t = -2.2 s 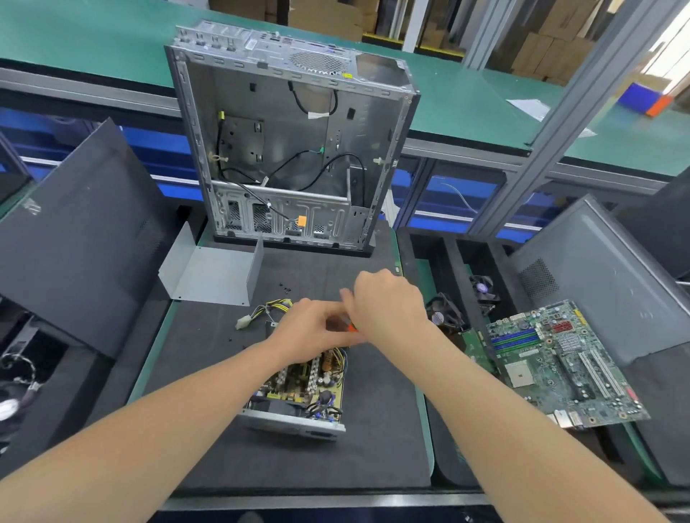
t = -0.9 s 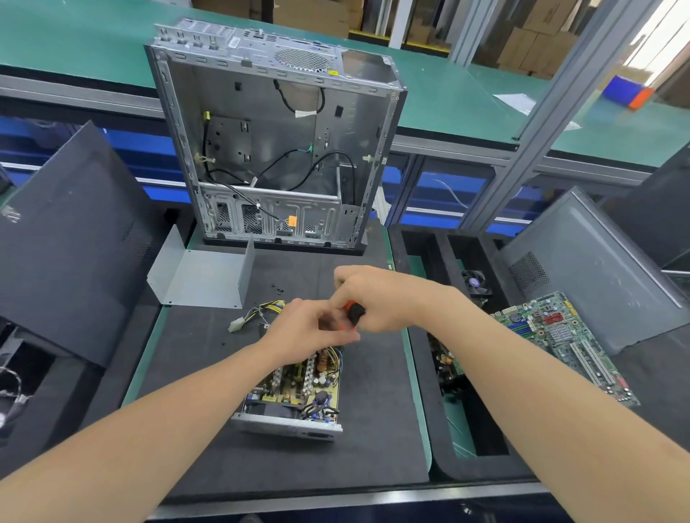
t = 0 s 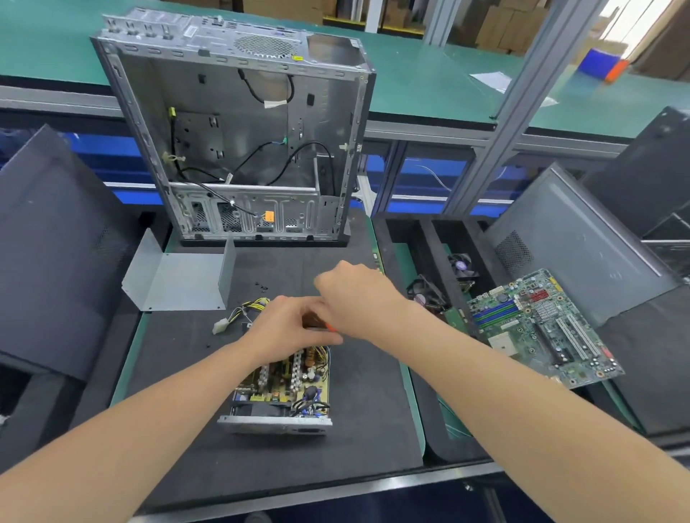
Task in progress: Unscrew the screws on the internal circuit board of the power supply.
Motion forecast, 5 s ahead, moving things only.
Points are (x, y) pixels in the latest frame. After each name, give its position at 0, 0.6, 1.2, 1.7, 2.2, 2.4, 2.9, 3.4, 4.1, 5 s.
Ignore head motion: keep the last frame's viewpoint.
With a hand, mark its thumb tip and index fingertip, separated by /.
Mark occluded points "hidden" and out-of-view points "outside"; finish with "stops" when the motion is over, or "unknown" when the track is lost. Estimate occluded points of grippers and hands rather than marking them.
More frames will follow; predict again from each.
orange and black screwdriver: (331, 325) (343, 306) (351, 309) (351, 308) (348, 308) (349, 307) (347, 311) (348, 311) (352, 311) (397, 315)
left hand: (340, 339)/(339, 328) (322, 343)/(346, 341) (325, 333)/(318, 345) (319, 332)/(309, 343) (318, 330)/(310, 343) (318, 330)/(310, 344) (316, 331)/(306, 342) (318, 331)/(312, 339) (323, 349)/(304, 347) (366, 350)/(355, 349)
right hand: (321, 294)/(334, 296) (343, 309)/(345, 309) (351, 310)/(349, 311) (350, 310)/(348, 311) (344, 312)/(345, 313) (343, 313)/(345, 312) (340, 314)/(344, 314) (346, 312)/(345, 311) (356, 308)/(352, 309) (397, 303)/(396, 304)

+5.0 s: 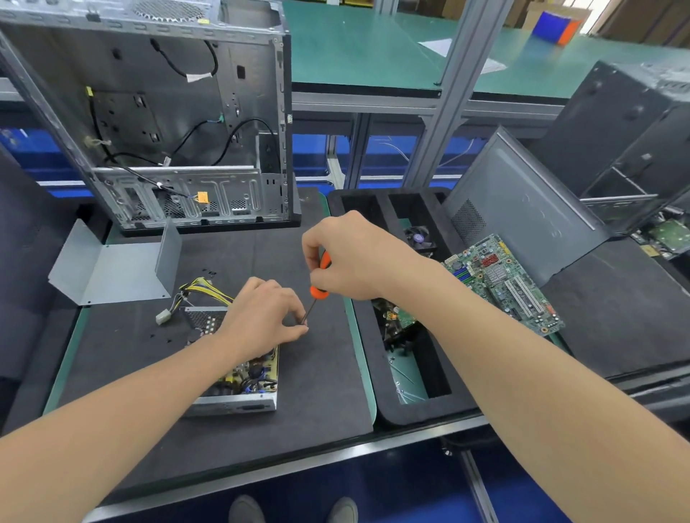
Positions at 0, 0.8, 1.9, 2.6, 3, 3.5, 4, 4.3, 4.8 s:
orange and black screwdriver: (320, 283) (279, 315) (271, 349) (272, 347) (270, 346) (268, 345) (265, 345) (254, 346) hidden
left hand: (310, 325)/(299, 324) (155, 345)/(154, 342) (267, 360)/(281, 369) (256, 370)/(292, 371) (257, 367)/(288, 372) (273, 366)/(286, 370) (274, 368)/(280, 371) (273, 369)/(268, 360) (275, 364)/(279, 367)
right hand: (320, 270)/(318, 272) (279, 304)/(273, 304) (264, 341)/(270, 341) (271, 331)/(271, 336) (267, 330)/(268, 334) (266, 328)/(264, 332) (262, 337)/(257, 338) (256, 345)/(249, 344) (265, 317)/(270, 325)

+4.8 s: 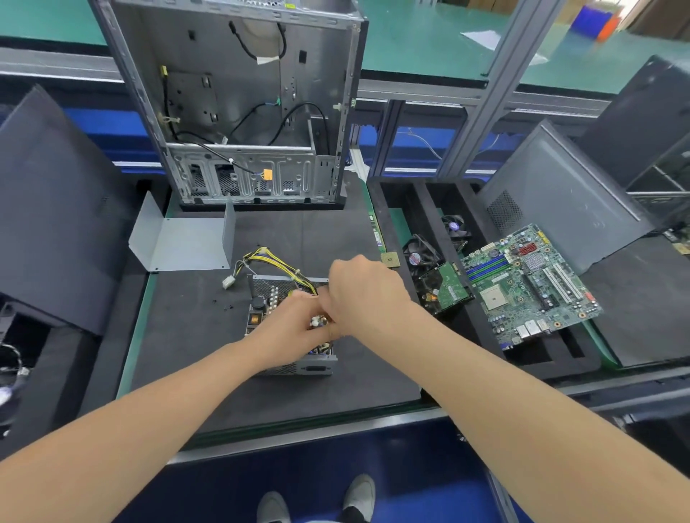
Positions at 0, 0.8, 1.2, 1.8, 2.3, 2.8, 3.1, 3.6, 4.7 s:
left hand: (347, 327)/(347, 331) (345, 329)/(343, 339) (343, 328)/(339, 341) (337, 322)/(336, 338) (335, 325)/(324, 342) (340, 326)/(341, 332) (341, 323)/(344, 337) stops
right hand: (336, 285)/(346, 290) (312, 288)/(350, 292) (334, 331)/(331, 323) (322, 309)/(320, 308) (308, 286)/(339, 291) (351, 317)/(342, 338) (303, 291)/(344, 291) (346, 328)/(339, 323) (307, 285)/(347, 285)

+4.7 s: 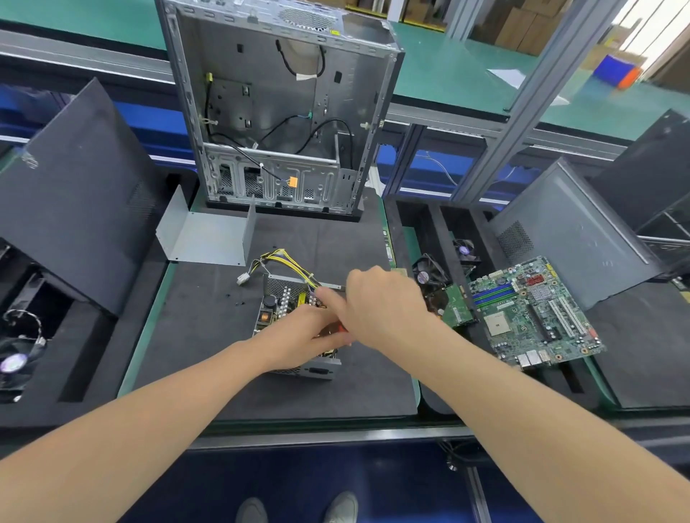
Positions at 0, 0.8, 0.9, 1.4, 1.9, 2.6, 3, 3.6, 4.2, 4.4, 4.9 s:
orange and black screwdriver: (342, 327) (342, 326) (341, 323) (338, 326) (344, 317) (349, 308) (365, 301) (372, 287) (354, 272) (338, 270) (342, 274)
left hand: (353, 332)/(350, 344) (353, 333)/(351, 339) (352, 331)/(347, 335) (352, 333)/(353, 339) (353, 330)/(339, 345) (311, 331)/(338, 332) (333, 337)/(351, 334) (347, 342)/(344, 339) (259, 282)/(258, 290) (228, 301)/(225, 304) (224, 304)/(222, 306)
right hand: (323, 288)/(361, 292) (327, 291)/(354, 295) (337, 300)/(344, 297) (318, 298)/(356, 292) (348, 326)/(338, 329) (347, 317)/(342, 318) (360, 306)/(357, 304) (372, 287)/(367, 289) (351, 273)/(348, 275) (334, 274)/(331, 273) (339, 276)/(336, 276)

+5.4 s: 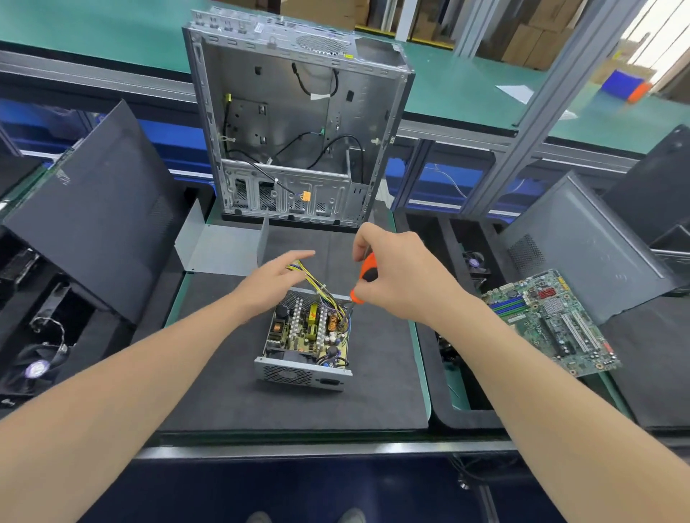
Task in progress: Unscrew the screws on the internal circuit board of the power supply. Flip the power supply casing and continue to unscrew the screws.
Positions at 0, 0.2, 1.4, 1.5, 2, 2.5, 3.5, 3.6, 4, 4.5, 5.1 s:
orange and black screwdriver: (365, 277) (360, 271) (341, 314) (352, 291) (377, 267) (374, 221) (313, 193) (313, 194) (317, 194) (311, 197) (304, 196)
open metal power supply unit: (307, 341) (307, 341) (310, 335) (318, 328) (340, 311) (334, 308) (339, 307) stops
left hand: (303, 269)/(316, 254) (309, 275)/(321, 264) (295, 321)/(313, 293) (301, 303)/(319, 286) (322, 273)/(335, 275) (300, 259)/(327, 268) (290, 274)/(307, 265) (289, 275)/(307, 265) (291, 274)/(307, 264) (299, 268)/(307, 263) (313, 264)/(312, 268)
right hand: (362, 285)/(361, 263) (360, 287)/(356, 264) (334, 332)/(337, 329) (339, 311)/(338, 311) (357, 279)/(358, 282) (366, 233)/(361, 229) (302, 176)/(321, 186) (304, 176)/(322, 186) (305, 174)/(325, 185) (295, 190)/(312, 195) (282, 156)/(315, 165)

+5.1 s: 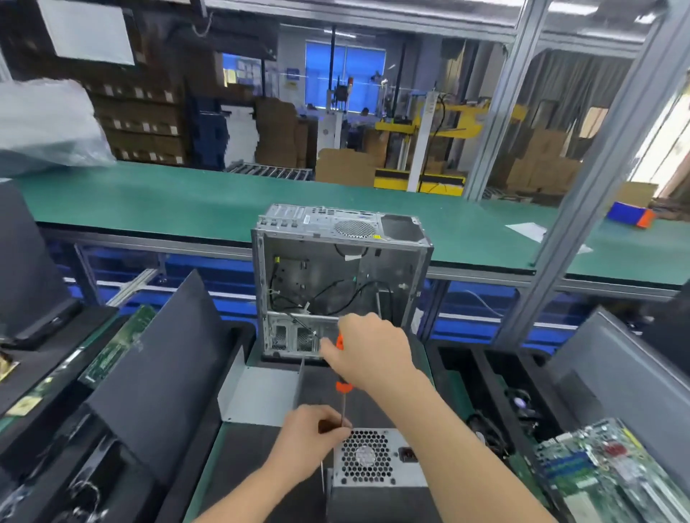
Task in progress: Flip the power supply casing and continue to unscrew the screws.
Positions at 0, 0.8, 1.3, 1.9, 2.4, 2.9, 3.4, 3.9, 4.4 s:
left hand: (349, 429)/(349, 435) (347, 433)/(344, 435) (348, 434)/(344, 435) (347, 434)/(343, 435) (334, 440)/(345, 432) (335, 441)/(344, 433) (346, 431)/(347, 435) (341, 438)/(344, 433) (331, 442)/(341, 434)
right hand: (324, 335)/(352, 345) (333, 374)/(332, 358) (340, 368)/(346, 364) (316, 357)/(354, 356) (348, 373)/(338, 380) (332, 349)/(352, 348) (351, 379)/(333, 374) (334, 352)/(351, 352) (325, 368)/(352, 359)

